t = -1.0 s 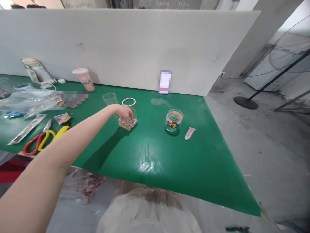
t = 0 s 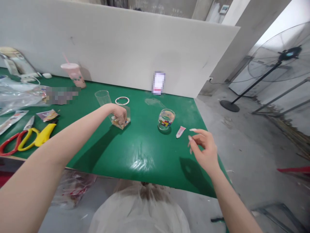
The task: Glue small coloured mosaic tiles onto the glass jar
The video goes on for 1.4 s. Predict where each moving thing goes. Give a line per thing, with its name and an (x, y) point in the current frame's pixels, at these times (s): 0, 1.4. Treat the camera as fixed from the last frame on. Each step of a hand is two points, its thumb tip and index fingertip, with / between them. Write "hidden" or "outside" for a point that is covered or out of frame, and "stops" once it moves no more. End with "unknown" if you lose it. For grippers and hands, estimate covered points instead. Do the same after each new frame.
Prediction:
right hand: (196, 141)/(196, 134) (198, 132)/(200, 130)

